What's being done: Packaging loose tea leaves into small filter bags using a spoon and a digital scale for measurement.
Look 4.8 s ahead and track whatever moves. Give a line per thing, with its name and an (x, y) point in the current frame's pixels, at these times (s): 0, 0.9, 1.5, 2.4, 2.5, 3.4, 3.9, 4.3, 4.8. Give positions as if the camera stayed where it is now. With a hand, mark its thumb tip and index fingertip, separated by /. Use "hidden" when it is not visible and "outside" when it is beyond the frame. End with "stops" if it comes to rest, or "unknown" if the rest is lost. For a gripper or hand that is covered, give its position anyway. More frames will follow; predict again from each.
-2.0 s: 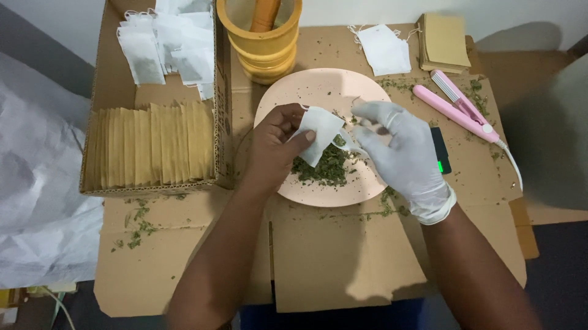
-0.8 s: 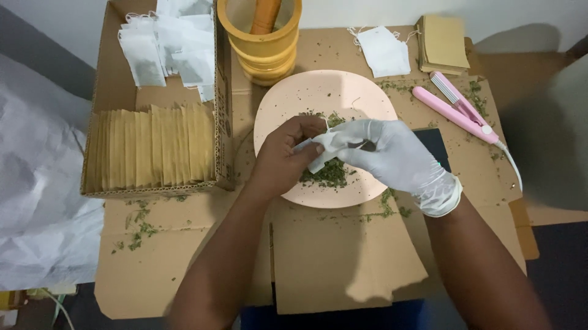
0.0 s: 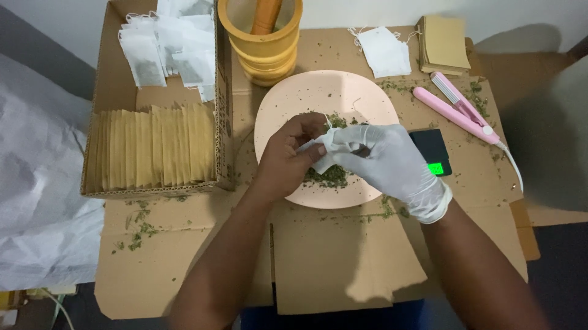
white drawstring filter bag: (324, 150) (314, 139) (314, 138) (311, 139) (311, 139) (319, 141) (329, 136) (321, 134) (312, 128)
left hand: (324, 145)/(323, 119) (325, 142)/(323, 122) (324, 142)/(322, 121) (320, 140)/(319, 125) (320, 139)/(318, 122) (328, 143)/(327, 122) (321, 137)/(317, 116) (311, 129)/(308, 118) (301, 122)/(295, 118)
right hand: (332, 156)/(328, 137) (332, 146)/(322, 132) (332, 144)/(325, 131) (337, 143)/(327, 131) (335, 141)/(325, 133) (337, 147)/(333, 135) (365, 118)/(367, 111) (403, 86)/(400, 84) (374, 58)/(378, 59)

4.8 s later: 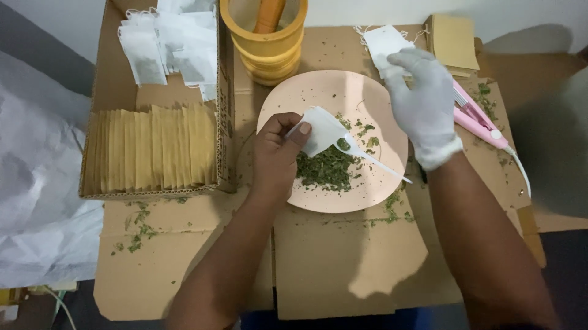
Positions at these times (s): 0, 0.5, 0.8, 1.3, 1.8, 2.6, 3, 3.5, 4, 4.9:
white drawstring filter bag: (318, 131) (326, 130) (325, 134) (324, 135) (325, 138) (331, 150) (330, 145) (329, 148) stops
left hand: (306, 126)/(300, 121) (312, 128)/(314, 126) (323, 134)/(322, 127) (326, 132)/(324, 125) (327, 139)/(319, 118) (325, 137)/(329, 133) (320, 131)/(327, 119) (320, 131)/(322, 124) (321, 137)/(326, 131) (330, 143)/(332, 124)
right hand: (383, 61)/(386, 61) (343, 121)/(348, 94) (343, 124)/(346, 99) (344, 123)/(343, 108) (340, 130)/(339, 120) (344, 148)/(335, 135) (347, 140)/(336, 126) (342, 148)/(331, 136) (337, 139)/(339, 122) (342, 142)/(341, 136)

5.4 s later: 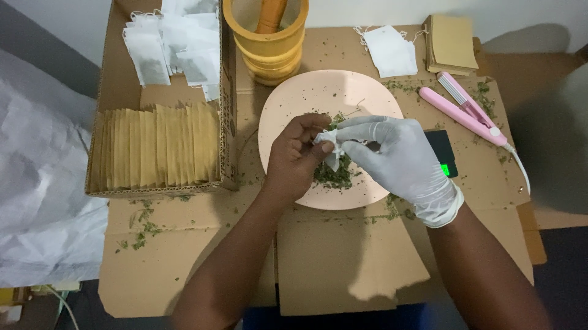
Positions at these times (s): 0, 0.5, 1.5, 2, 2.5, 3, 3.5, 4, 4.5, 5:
white drawstring filter bag: (331, 148) (331, 148) (336, 142) (330, 134) (324, 123) (320, 125) (315, 124) (329, 136) (336, 137) (337, 136)
white plastic spoon: (364, 154) (364, 154) (364, 154) (364, 154) (364, 154) (364, 154) (362, 151) (389, 121) (374, 118) (373, 117)
left hand: (328, 138)/(328, 119) (332, 142)/(330, 121) (328, 145)/(325, 116) (323, 141)/(318, 114) (318, 132)/(308, 108) (315, 134)/(313, 115) (308, 119)/(296, 142) (318, 134)/(302, 149) (325, 139)/(315, 149) (325, 139)/(313, 151)
right hand: (346, 144)/(338, 128) (345, 148)/(341, 136) (369, 121)/(370, 113) (392, 73)/(388, 72) (337, 112)/(336, 79) (346, 106)/(344, 82) (369, 158)/(369, 148) (393, 126)/(394, 112) (380, 116)/(378, 108) (376, 117)/(377, 109)

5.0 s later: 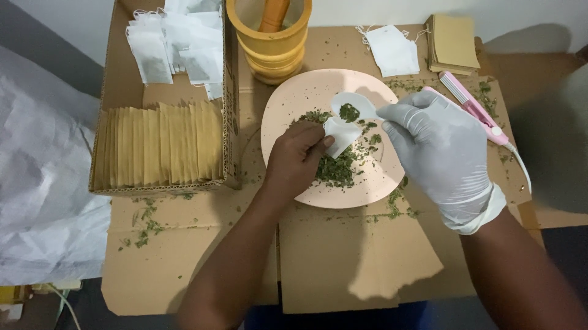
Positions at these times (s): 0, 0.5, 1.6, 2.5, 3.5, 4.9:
white drawstring filter bag: (341, 136) (341, 136) (337, 130) (307, 116) stops
white plastic spoon: (379, 116) (378, 118) (363, 154) stops
left hand: (329, 138)/(317, 150) (329, 139)/(318, 151) (349, 140)/(335, 108) (312, 121)/(307, 114) (311, 119)/(310, 111) (312, 120)/(311, 110)
right hand: (381, 117)/(382, 108) (384, 123)/(383, 110) (352, 125)/(360, 100) (476, 137)/(446, 146) (463, 149)/(437, 143) (556, 150)/(533, 113)

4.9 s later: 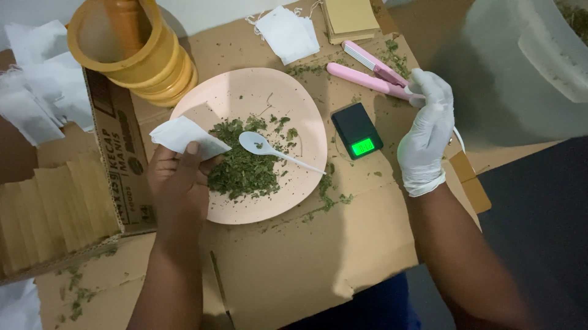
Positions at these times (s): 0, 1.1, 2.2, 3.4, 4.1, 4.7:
white drawstring filter bag: (188, 138) (209, 138) (240, 152) (235, 154) (235, 164) (234, 159)
left hand: (193, 143)/(193, 130) (216, 149)/(213, 135) (213, 153)/(214, 142) (224, 181)/(195, 148) (198, 161)/(179, 129) (193, 153)/(202, 154)
right hand: (442, 105)/(417, 70) (358, 103)/(353, 88) (254, 145)/(254, 134) (256, 146)/(252, 141) (254, 151)/(256, 146) (255, 148)/(252, 142)

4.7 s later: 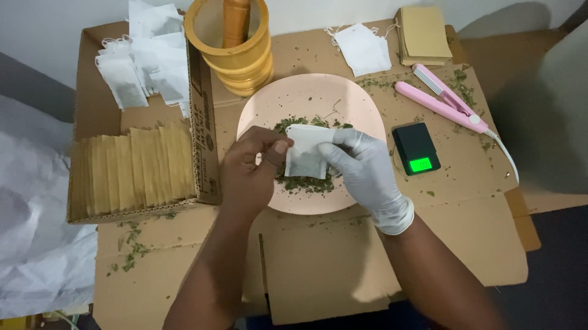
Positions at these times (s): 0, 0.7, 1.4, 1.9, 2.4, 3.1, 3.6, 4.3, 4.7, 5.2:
white drawstring filter bag: (308, 151) (307, 153) (322, 134) (427, 114) (423, 127) (417, 132) stops
left hand: (282, 138)/(288, 140) (297, 154)/(274, 113) (297, 147)/(270, 108) (291, 144)/(273, 109) (291, 145)/(274, 114) (289, 143)/(275, 111) stops
right hand: (324, 146)/(322, 140) (320, 148)/(319, 141) (331, 149)/(334, 121) (439, 125)/(445, 93) (440, 137)/(439, 105) (457, 120)/(453, 109) (467, 116)/(456, 109) stops

